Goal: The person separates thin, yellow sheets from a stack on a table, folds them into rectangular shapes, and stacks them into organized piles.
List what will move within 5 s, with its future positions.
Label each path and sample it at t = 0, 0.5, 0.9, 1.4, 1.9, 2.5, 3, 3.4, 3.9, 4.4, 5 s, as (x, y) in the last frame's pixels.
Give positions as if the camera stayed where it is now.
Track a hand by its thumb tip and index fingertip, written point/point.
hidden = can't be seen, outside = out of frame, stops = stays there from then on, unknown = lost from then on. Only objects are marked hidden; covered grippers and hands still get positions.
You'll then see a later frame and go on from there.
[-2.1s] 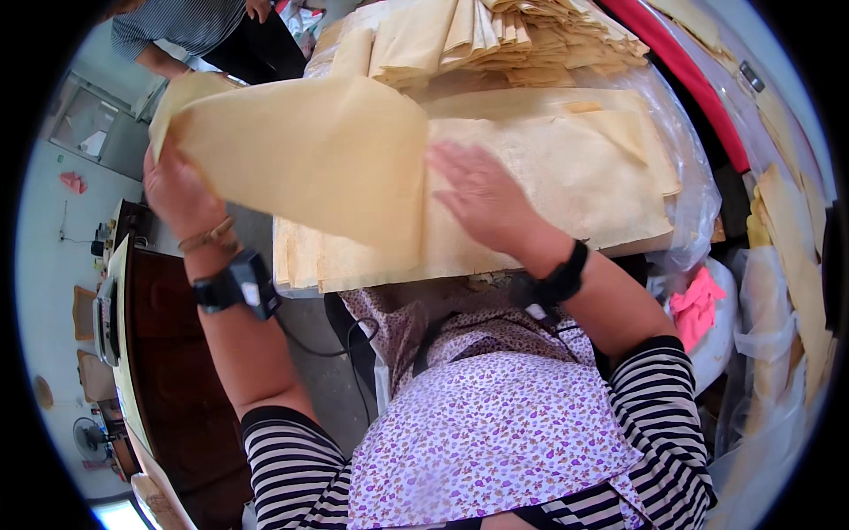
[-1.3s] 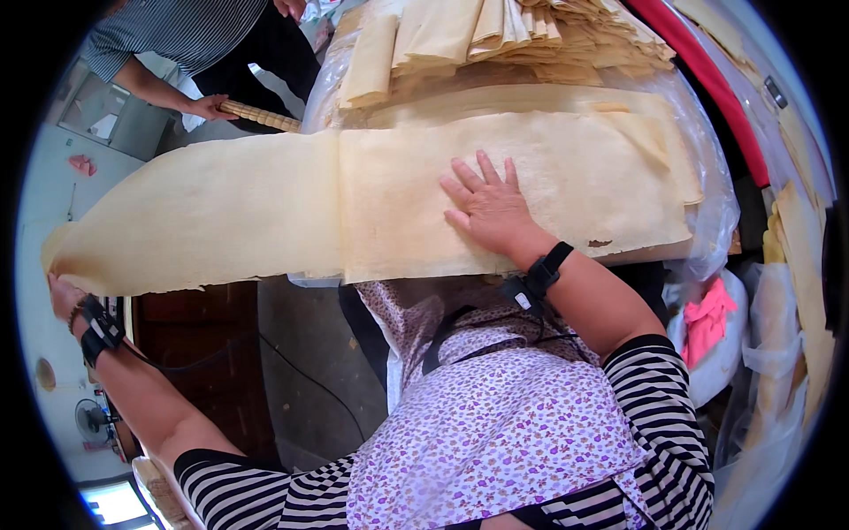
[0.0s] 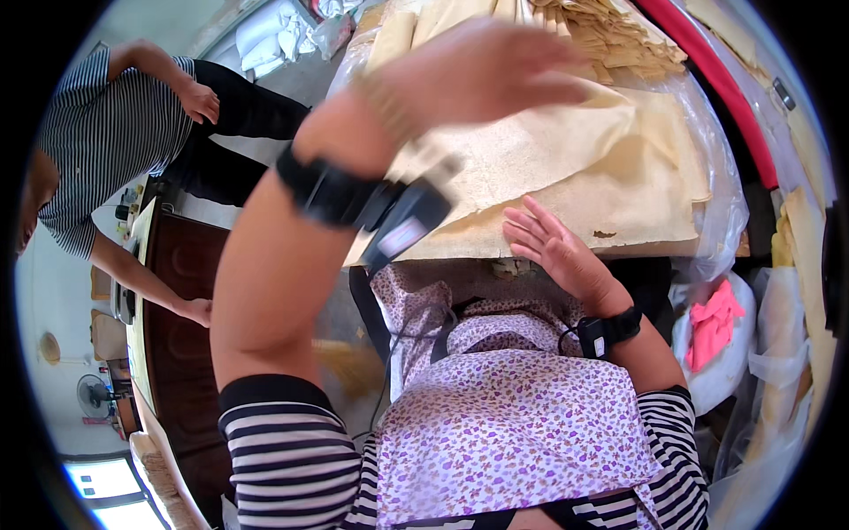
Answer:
thin yellow sheet: (491, 156) (463, 156) (447, 157) (453, 178) (426, 190) (482, 151) (504, 162) (515, 165) (520, 165) (524, 168) (494, 164)
left hand: (564, 86)/(575, 67) (430, 240)/(426, 213) (385, 231)/(389, 208) (353, 243)/(369, 243) (310, 231)/(317, 213) (500, 209)/(522, 173) (457, 186)/(449, 152) (451, 184)/(448, 157) (466, 177)/(463, 156) (442, 150)/(436, 135) (420, 137)/(423, 134)
right hand: (544, 238)/(519, 201) (500, 220)/(489, 176) (492, 200)/(481, 183) (431, 240)/(421, 223) (488, 229)/(481, 199) (609, 146)/(572, 151) (590, 175)/(591, 154) (611, 179)/(603, 156) (625, 166)/(620, 149) (622, 170)/(625, 157) (530, 229)/(525, 181)

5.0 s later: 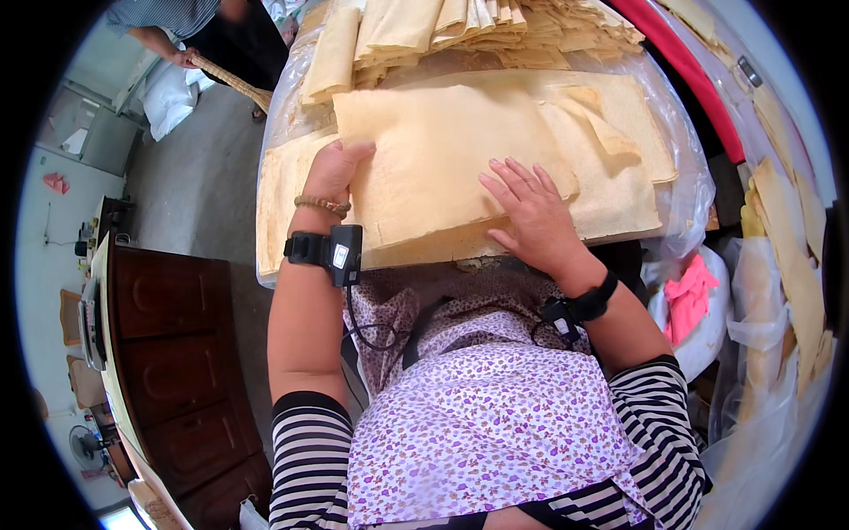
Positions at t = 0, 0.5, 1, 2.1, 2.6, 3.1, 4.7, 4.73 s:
thin yellow sheet: (451, 162) (434, 161) (401, 197) (389, 177) (410, 201) (414, 189) (342, 42) (342, 42)
left hand: (370, 139)/(373, 135) (345, 141)/(337, 118) (362, 277)/(392, 260) (358, 215)/(326, 184) (350, 234)/(356, 227) (365, 194)/(334, 172) (354, 213)/(344, 188) (357, 229)/(348, 200)
right hand: (495, 226)/(486, 176) (520, 220)/(512, 215) (473, 284)/(434, 224) (444, 219)/(424, 190) (483, 179)/(478, 181) (464, 144)/(480, 152) (521, 157)/(522, 124) (522, 155)/(522, 124)

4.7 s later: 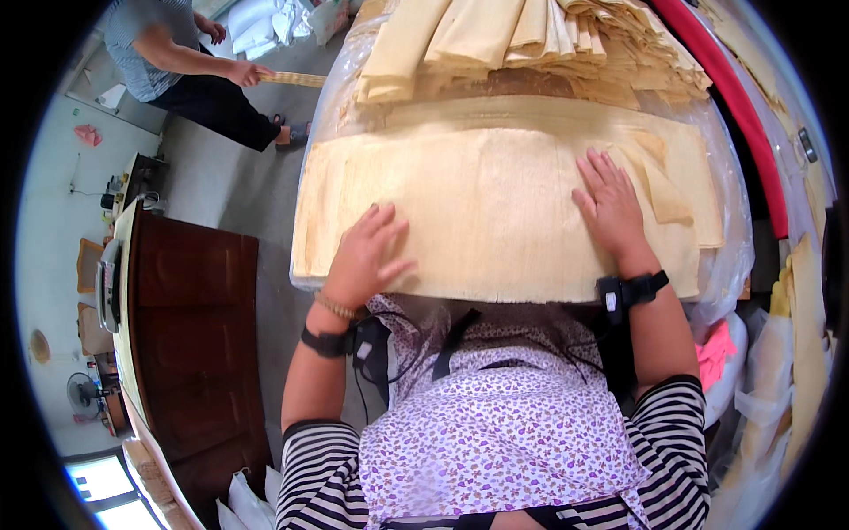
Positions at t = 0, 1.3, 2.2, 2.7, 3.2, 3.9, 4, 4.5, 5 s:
thin yellow sheet with a small hole: (497, 215) (485, 226) (461, 212) (540, 152) (588, 182) (593, 198) (593, 197) (584, 188) (606, 196)
left hand: (399, 244)/(394, 213) (282, 264)/(300, 259) (286, 212)/(297, 211) (540, 234)/(568, 211) (595, 255)/(618, 236) (562, 211)/(559, 173) (562, 213)/(557, 175) (596, 290)/(629, 235) (600, 267)/(631, 240)
right hand: (577, 193)/(582, 159) (635, 279)/(630, 270) (630, 186)/(636, 182) (636, 159)/(624, 164) (682, 160)/(648, 155) (660, 194)/(650, 185) (656, 197)/(648, 186) (655, 211)/(645, 199) (676, 228)/(660, 211)

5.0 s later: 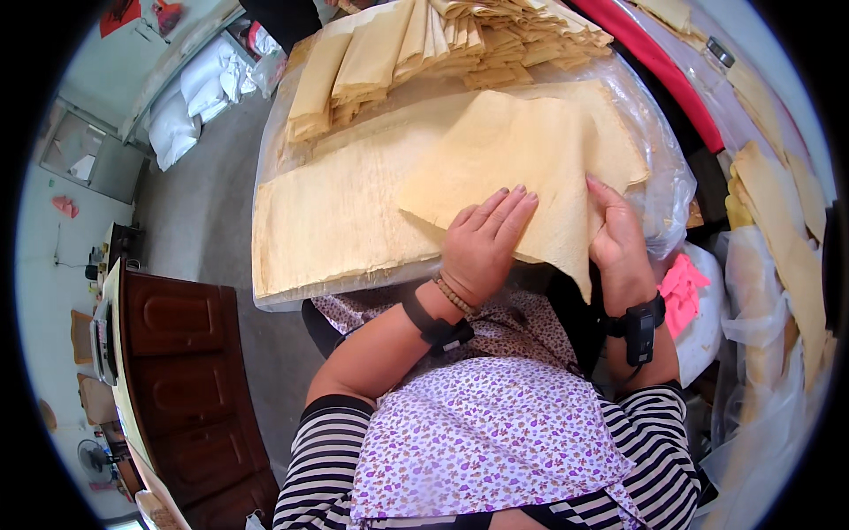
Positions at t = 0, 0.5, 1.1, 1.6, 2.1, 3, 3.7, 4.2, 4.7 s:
thin yellow sheet with a small hole: (504, 166) (424, 136) (401, 214) (399, 210) (387, 228) (383, 224) (382, 208) (382, 195) (405, 210)
left hand: (510, 228)/(528, 193) (347, 149)/(359, 143) (339, 227)/(349, 224) (335, 207)/(338, 202) (321, 210)/(329, 195) (358, 283)/(367, 265) (363, 239)/(351, 247) (384, 250)/(383, 216) (355, 212)/(354, 221)
right hand: (587, 175)/(569, 166) (578, 145)/(559, 130) (454, 245)/(452, 227) (463, 207)/(453, 192) (453, 144)/(465, 116) (481, 233)/(472, 223) (462, 215)/(463, 170) (474, 215)/(452, 195) (478, 167)/(485, 173)

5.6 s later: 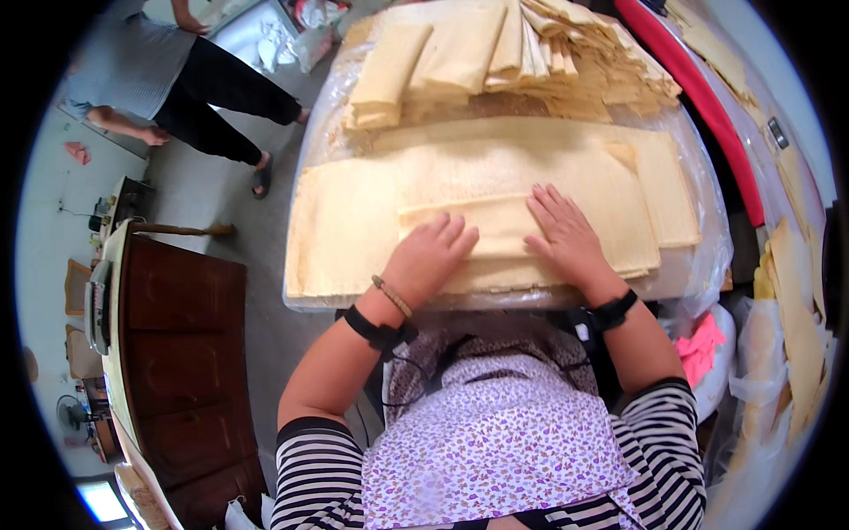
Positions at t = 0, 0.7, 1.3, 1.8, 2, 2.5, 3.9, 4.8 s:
thin yellow sheet with a small hole: (484, 228) (446, 43) stops
thin yellow sheet: (471, 172) (471, 172) (433, 221) (432, 218) (428, 209) (442, 214) (432, 181) (440, 191)
left hand: (458, 257)/(469, 227) (472, 105)/(459, 85) (312, 294)/(310, 285) (300, 254)/(305, 257) (290, 236)/(299, 235) (324, 262)/(335, 251) (334, 204)/(337, 197) (317, 200)/(316, 202)
right hand: (532, 234)/(537, 196) (585, 229)/(595, 194) (473, 281)/(464, 240) (460, 284)/(452, 239) (413, 285)/(409, 236) (342, 246)/(358, 237) (418, 179)/(441, 207) (414, 211)/(439, 228)

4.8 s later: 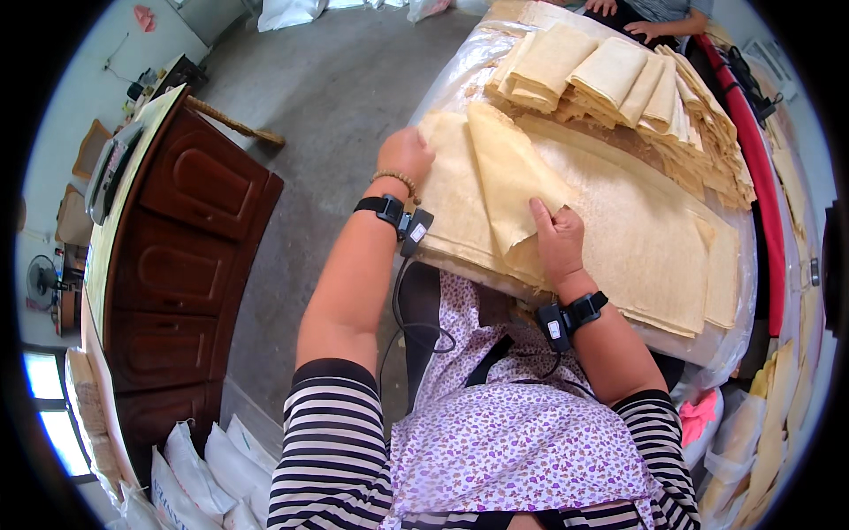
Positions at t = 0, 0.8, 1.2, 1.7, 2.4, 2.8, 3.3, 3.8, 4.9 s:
thin yellow sheet: (557, 192) (570, 190) (629, 203) (622, 188) (650, 221) (628, 240) (615, 245) (581, 259) (573, 250)
left hand: (425, 145)/(421, 147) (480, 151)/(481, 131) (480, 154)/(477, 129) (566, 251)/(580, 221) (603, 182)/(594, 178) (526, 222)/(522, 212) (510, 238)/(497, 213) (460, 246)/(453, 224) (419, 216)/(439, 211)
right hand: (532, 201)/(543, 226) (548, 199)/(546, 223) (685, 201)/(666, 218) (646, 235)/(630, 216) (603, 289)/(603, 269) (646, 263)/(653, 246) (670, 254)/(682, 242) (725, 253)/(709, 242) (648, 348)/(637, 344)

